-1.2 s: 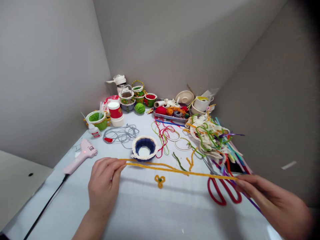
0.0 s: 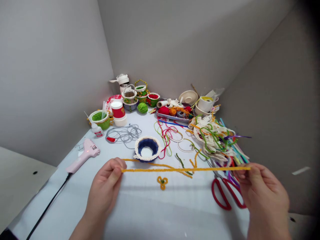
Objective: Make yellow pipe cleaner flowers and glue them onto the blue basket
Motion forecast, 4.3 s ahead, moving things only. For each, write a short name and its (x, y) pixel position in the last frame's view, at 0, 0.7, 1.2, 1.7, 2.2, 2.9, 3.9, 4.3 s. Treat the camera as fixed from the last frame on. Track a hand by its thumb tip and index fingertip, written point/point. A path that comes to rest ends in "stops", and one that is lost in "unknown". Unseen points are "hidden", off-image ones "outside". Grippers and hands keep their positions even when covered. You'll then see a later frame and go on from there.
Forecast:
long yellow pipe cleaner: (185, 170) (187, 173) (223, 193) (226, 147) (206, 157) (195, 173) (206, 172) (206, 172)
pink hot glue gun: (86, 154) (86, 154) (86, 154) (86, 154) (86, 154) (86, 154) (88, 150) (78, 151)
left hand: (119, 165)/(117, 176) (122, 165)/(121, 176) (146, 192)/(136, 201) (155, 194)/(150, 197) (151, 194)/(152, 195) (99, 162)/(97, 159) (89, 157)/(83, 150) (81, 161)/(77, 150)
right hand: (248, 166)/(245, 168) (247, 168)/(243, 169) (272, 185)/(270, 188) (272, 172)/(278, 176) (246, 169)/(250, 173) (197, 175)/(195, 169) (174, 185)/(170, 184) (176, 183)/(172, 182)

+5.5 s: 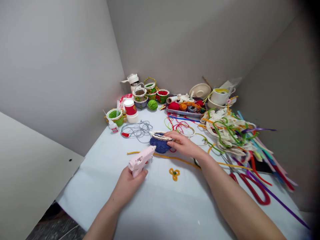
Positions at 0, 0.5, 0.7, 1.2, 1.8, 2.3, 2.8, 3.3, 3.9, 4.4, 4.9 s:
pink hot glue gun: (141, 161) (143, 160) (142, 160) (142, 159) (141, 159) (141, 159) (142, 159) (144, 161) (124, 154) (104, 152) (104, 155)
blue basket with white rim: (161, 142) (161, 142) (160, 142) (160, 142) (160, 143) (160, 143) (160, 143) (160, 143) (160, 143) (160, 143) (162, 149)
left hand: (147, 169)/(146, 163) (149, 168)/(148, 163) (148, 168)/(148, 163) (148, 168)/(147, 163) (149, 167)/(147, 166) (149, 166)/(146, 166) (148, 167)/(146, 166) (147, 168)/(146, 166) (126, 161)/(122, 155) (106, 157)/(98, 153) (151, 151)/(153, 132)
right hand: (168, 142)/(162, 141) (167, 144)/(162, 142) (167, 144)/(161, 139) (167, 144)/(161, 143) (166, 144)/(161, 145) (167, 145)/(161, 145) (167, 145)/(162, 146) (167, 145)/(163, 147) (167, 145)/(162, 146) (167, 146)/(162, 146) (169, 147)/(166, 149)

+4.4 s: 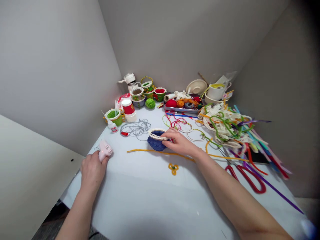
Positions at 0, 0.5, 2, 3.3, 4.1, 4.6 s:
blue basket with white rim: (158, 140) (160, 145) (158, 146) stops
yellow pipe cleaner flower: (173, 169) (173, 169) (173, 168) (170, 158) (161, 151) (162, 150)
tiny green pipe cleaner piece: (174, 167) (174, 167) (172, 166) (171, 157) hidden hidden
left hand: (107, 156)/(99, 152) (149, 147)/(150, 129) (155, 150)/(159, 138) (156, 152)/(161, 139) (157, 153)/(164, 141) (162, 157)/(164, 141)
right hand: (164, 142)/(159, 143) (166, 143)/(163, 145) (175, 165)/(173, 167) (170, 160)/(173, 159) (165, 150)/(167, 146) (166, 150)/(171, 141)

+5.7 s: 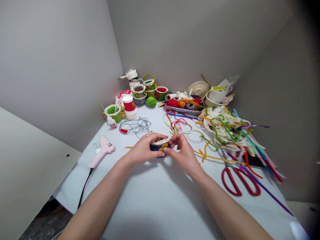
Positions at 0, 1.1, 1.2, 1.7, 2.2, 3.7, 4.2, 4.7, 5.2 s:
pink hot glue gun: (103, 150) (103, 150) (103, 150) (103, 150) (105, 147) (129, 160) (135, 159) stops
blue basket with white rim: (160, 147) (158, 136) (158, 137) (162, 138) (160, 138) (159, 151) stops
yellow pipe cleaner flower: (163, 148) (160, 142) (161, 145) (159, 147) (159, 148) (157, 149) stops
left hand: (164, 154)/(167, 139) (158, 146)/(161, 135) (159, 147)/(162, 137) (162, 155)/(164, 136) (107, 150)/(94, 145) (132, 172)/(132, 167) (136, 171)/(135, 170) stops
right hand: (166, 148)/(172, 141) (165, 145)/(164, 147) (166, 147)/(166, 149) (171, 157)/(170, 159) (169, 160)/(168, 162) (169, 151)/(171, 153) (170, 153)/(171, 155) stops

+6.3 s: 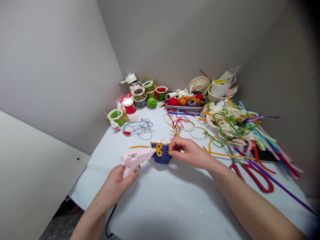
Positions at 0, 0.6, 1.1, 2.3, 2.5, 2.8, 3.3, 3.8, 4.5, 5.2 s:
pink hot glue gun: (135, 159) (125, 156) (109, 149) (107, 152) stops
blue basket with white rim: (162, 152) (161, 152) (160, 154) (164, 155) (163, 154) (164, 154) (165, 152) (170, 154) (168, 162) (169, 152)
yellow pipe cleaner flower: (158, 150) (157, 150) (157, 151) (169, 156) (168, 156) (169, 158) (172, 159) (171, 157) (167, 160) (167, 156)
left hand: (138, 171)/(138, 172) (131, 165)/(128, 162) (109, 155)/(104, 149) (165, 163)/(165, 142) (166, 163)/(165, 143) (167, 164)/(167, 144) (168, 164)/(169, 145) (168, 164)/(168, 145) (169, 161)/(162, 149) (167, 159)/(165, 143)
right hand: (171, 153)/(172, 154) (171, 153)/(172, 154) (169, 153)/(170, 155) (175, 158)/(174, 160) (174, 157)/(173, 160) (174, 157)/(174, 159) (176, 157)/(182, 155) (176, 157)/(183, 153) (184, 158)/(186, 153) (187, 154)/(189, 151)

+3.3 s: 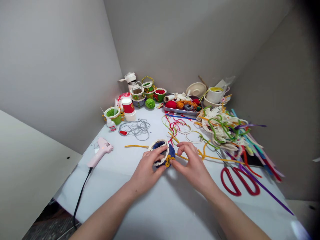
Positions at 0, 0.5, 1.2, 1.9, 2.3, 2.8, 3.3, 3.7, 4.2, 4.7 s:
blue basket with white rim: (163, 154) (168, 156) (165, 164) (167, 154) (168, 163) (170, 166) (171, 167) (173, 152) stops
yellow pipe cleaner flower: (170, 161) (169, 159) (164, 162) (165, 158) (170, 163) (173, 169) (174, 171) (172, 154) (176, 159) (171, 151)
left hand: (165, 166)/(167, 147) (165, 166)/(166, 147) (167, 162)/(160, 150) (165, 160)/(164, 144) (170, 166)/(169, 148) (172, 170)/(172, 152) (175, 170)/(173, 152) (176, 154)/(165, 142) (178, 160)/(169, 147) (174, 151)/(161, 141)
right hand: (174, 159)/(180, 157) (174, 159)/(181, 155) (181, 160)/(183, 155) (184, 157)/(187, 153) (175, 161)/(171, 158) (177, 164)/(173, 164) (178, 164)/(174, 168) (184, 156)/(183, 155) (183, 158)/(182, 161) (182, 159)/(181, 157)

